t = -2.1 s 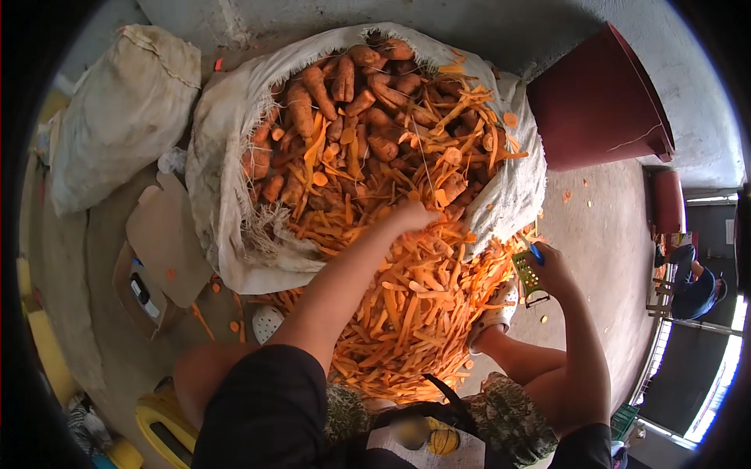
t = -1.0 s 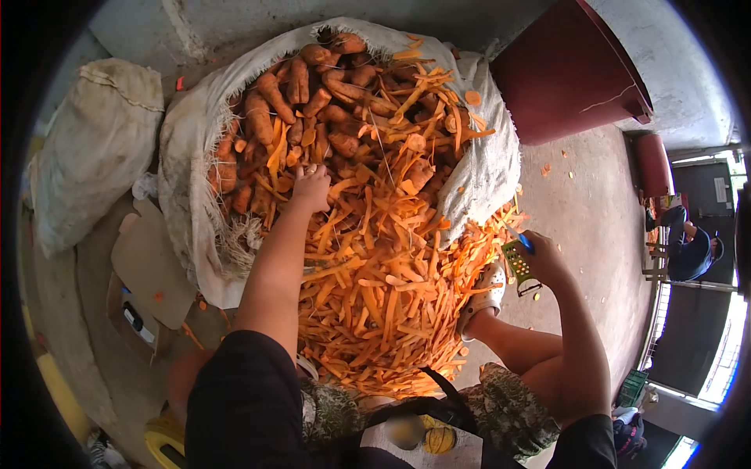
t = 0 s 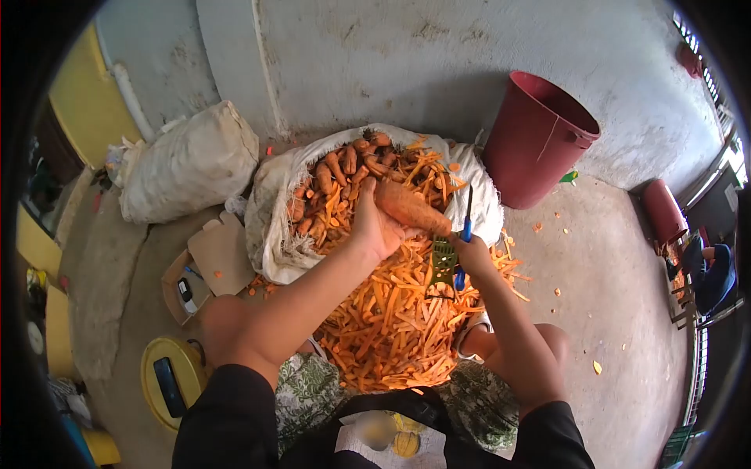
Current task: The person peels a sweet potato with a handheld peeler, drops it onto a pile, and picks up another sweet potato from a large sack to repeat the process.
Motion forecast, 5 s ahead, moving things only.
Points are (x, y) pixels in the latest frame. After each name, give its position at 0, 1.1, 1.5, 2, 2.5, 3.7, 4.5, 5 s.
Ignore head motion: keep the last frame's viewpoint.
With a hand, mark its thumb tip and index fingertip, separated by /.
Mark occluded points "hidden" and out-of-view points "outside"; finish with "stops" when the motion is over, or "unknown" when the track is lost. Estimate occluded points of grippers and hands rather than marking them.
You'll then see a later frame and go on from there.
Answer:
green handheld peeler: (442, 267) (402, 253) (469, 214) (397, 262) (439, 225) (416, 245) (453, 219) (391, 257)
blue-handled knife: (467, 225) (440, 217) (501, 201) (432, 231) (483, 204) (447, 221) (479, 198) (424, 227)
large tapered sweet potato: (411, 208) (399, 285) (406, 298) (396, 293) (392, 282) (396, 296) (406, 303) (388, 287)
left hand: (376, 180)/(408, 187) (391, 253)/(407, 259) (401, 268)/(419, 285) (388, 257)/(407, 265) (389, 254)/(405, 268) (398, 266)/(415, 280) (403, 276)/(416, 297) (383, 251)/(400, 257)
right hand: (452, 236)/(450, 244) (414, 218)/(418, 231) (489, 194)/(484, 201) (413, 227)/(419, 241) (463, 200)/(456, 212) (435, 215)/(435, 225) (471, 198)/(473, 206) (407, 223)/(408, 233)

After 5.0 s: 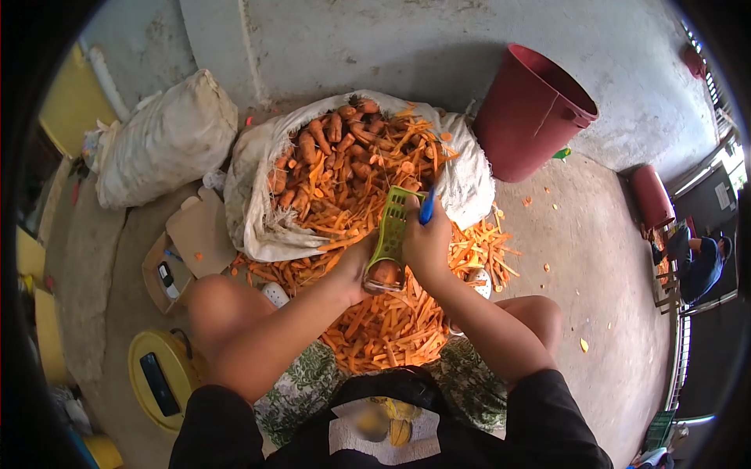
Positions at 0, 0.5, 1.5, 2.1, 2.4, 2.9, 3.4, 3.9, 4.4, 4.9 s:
green handheld peeler: (391, 237) (439, 196) (391, 242) (467, 193) (398, 224) (457, 196) (388, 240) (463, 193) (391, 233) (410, 215)
blue-handled knife: (428, 204) (480, 177) (425, 210) (502, 179) (442, 193) (489, 181) (422, 209) (497, 174) (427, 202) (441, 189)
large tapered sweet potato: (386, 270) (386, 265) (387, 275) (395, 276) (387, 268) (403, 291) (384, 275) (418, 295) (384, 271) (392, 270)
left hand: (380, 229)/(399, 236) (387, 235)/(402, 254) (380, 233)/(401, 239) (392, 245)/(412, 266) (381, 235)/(400, 243) (403, 265)/(418, 287) (382, 235)/(403, 244) (416, 272)/(430, 296) (377, 233)/(399, 240) (390, 240)/(406, 253)
right hand: (409, 200)/(410, 211) (461, 172)/(453, 183) (411, 199)/(411, 213) (491, 173)/(487, 181) (413, 193)/(415, 205) (479, 177)/(473, 184) (402, 201)/(408, 213) (485, 172)/(481, 181) (407, 194)/(410, 208) (427, 187)/(430, 197)

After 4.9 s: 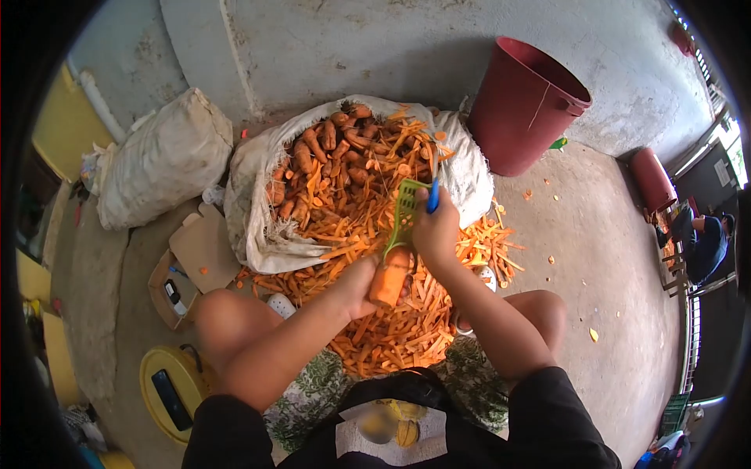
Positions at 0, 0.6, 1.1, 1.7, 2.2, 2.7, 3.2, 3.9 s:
green handheld peeler: (405, 219) (424, 203) (434, 249) (416, 252) (400, 265) (419, 266) (410, 280) (406, 272)
blue-handled knife: (434, 191) (463, 175) (430, 207) (410, 211) (409, 203) (404, 219) (394, 234) (398, 228)
large tapered sweet potato: (391, 276) (382, 263) (362, 229) (387, 277) (367, 232) (379, 257) (368, 229) (372, 224)
left hand: (386, 246)/(403, 257) (382, 238)/(392, 254) (380, 248)/(369, 226) (388, 279)/(385, 260) (378, 248)/(366, 215) (376, 282)/(370, 249) (368, 248)/(357, 223) (362, 243)/(355, 223)
right hand: (420, 191)/(423, 201) (442, 174)/(438, 184) (421, 214)/(419, 210) (413, 228)/(414, 227) (389, 218)/(380, 219) (402, 235)/(404, 228) (400, 248)/(406, 243) (404, 241)/(407, 242)

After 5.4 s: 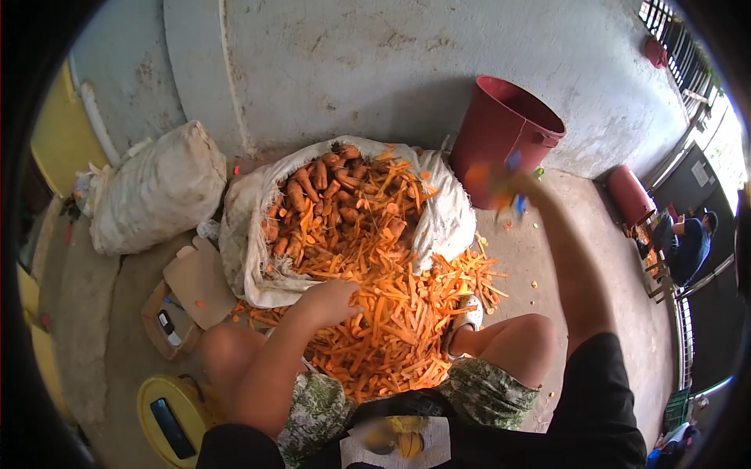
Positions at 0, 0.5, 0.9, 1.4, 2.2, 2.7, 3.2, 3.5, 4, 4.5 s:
green handheld peeler: (502, 191) (488, 234) (453, 265) (462, 261) (469, 246) stops
blue-handled knife: (515, 174) (490, 202) (440, 233) (449, 233) (462, 230) stops
stubby sweet potato: hidden hidden hidden hidden hidden hidden (334, 212) (337, 215) (350, 208) (339, 221)
left hand: (359, 308)/(349, 292) (358, 308)/(349, 294) (355, 311)/(347, 299) (339, 252)/(335, 255) (340, 217)/(337, 208) (337, 211)/(327, 215) (333, 202)/(323, 212) (341, 205)/(330, 208) (349, 208)/(349, 199) (345, 213)/(337, 208)
right hand: (501, 186)/(498, 180) (484, 220)/(486, 222) (448, 243)/(456, 244) (455, 240)/(462, 241) (466, 233)/(471, 232) (466, 237)/(472, 236) stops

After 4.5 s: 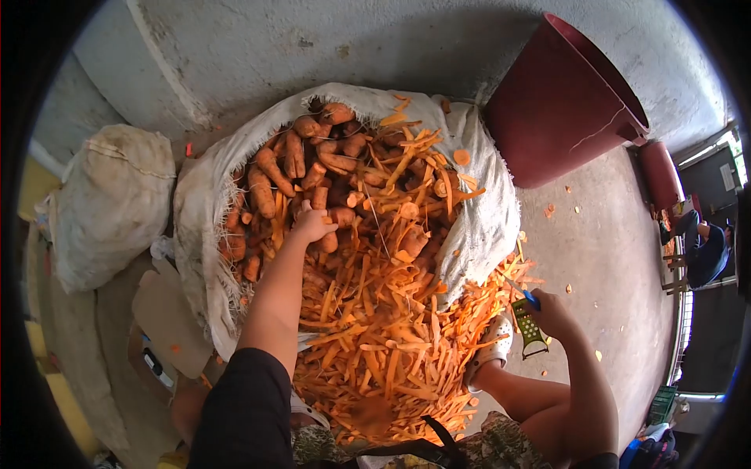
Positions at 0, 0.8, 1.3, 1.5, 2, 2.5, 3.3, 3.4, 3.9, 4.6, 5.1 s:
green handheld peeler: (528, 327) (524, 357) (511, 411) (509, 415) outside outside (488, 429) outside (511, 403) outside (528, 371)
blue-handled knife: (527, 295) (518, 324) (497, 389) (501, 393) (533, 454) outside (548, 408) (540, 445) (563, 382) (495, 457) (578, 358)
stubby sweet potato: (326, 236) (352, 353) (387, 411) (372, 404) (398, 467) outside outside outside outside outside outside
slender sweet potato: (319, 200) (374, 322) (399, 390) (410, 419) outside stops
left hand: (335, 225)/(323, 212) (352, 330)/(365, 320) (390, 399)/(381, 401) (362, 389)/(368, 391) (390, 461)/(405, 453) outside outside outside outside outside outside
right hand: (529, 305)/(533, 303) (522, 337)/(528, 331) (508, 400)/(515, 388) (506, 405)/(514, 392) outside/(487, 464) outside (535, 412)/(513, 411) (511, 457)/(489, 457) (546, 390)/(533, 391) (478, 464)/(471, 462) (554, 361)/(536, 364)

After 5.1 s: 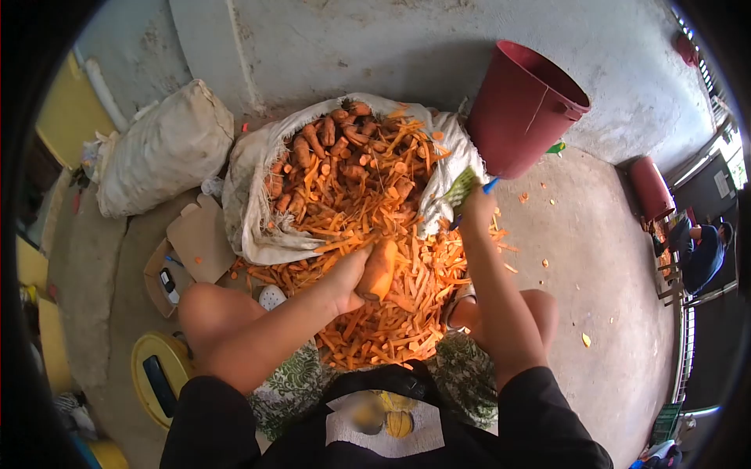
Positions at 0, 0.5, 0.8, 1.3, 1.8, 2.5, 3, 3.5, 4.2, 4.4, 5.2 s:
green handheld peeler: (456, 193) (421, 207) (411, 209) (441, 200) (393, 237) (391, 233) (437, 200) (385, 228) (439, 197) (397, 234) (396, 238)
blue-handled knife: (490, 184) (453, 187) (450, 184) (472, 184) (429, 204) (431, 197) (468, 183) (423, 195) (481, 183) (437, 203) (435, 205)
stubby sweet potato: (378, 270) (392, 286) (380, 269) (397, 286) (388, 272) (382, 270) (397, 277) (375, 267) (386, 267) (386, 273) (388, 272)
left hand: (376, 243)/(392, 258) (392, 258)/(406, 273) (380, 237)/(399, 254) (393, 248)/(406, 271) (384, 239)/(401, 251) (379, 237)/(398, 248) (394, 245)/(411, 263) (378, 232)/(393, 247) (386, 238)/(404, 259) (382, 235)/(402, 248) (380, 233)/(400, 241)
right hand: (471, 183)/(461, 189) (442, 186)/(436, 195) (432, 180)/(421, 193) (459, 181)/(452, 191) (410, 200)/(412, 217) (414, 191)/(411, 208) (455, 182)/(448, 195) (402, 192)/(405, 208) (463, 175)/(454, 191) (415, 196)/(411, 207) (413, 201)/(413, 213)

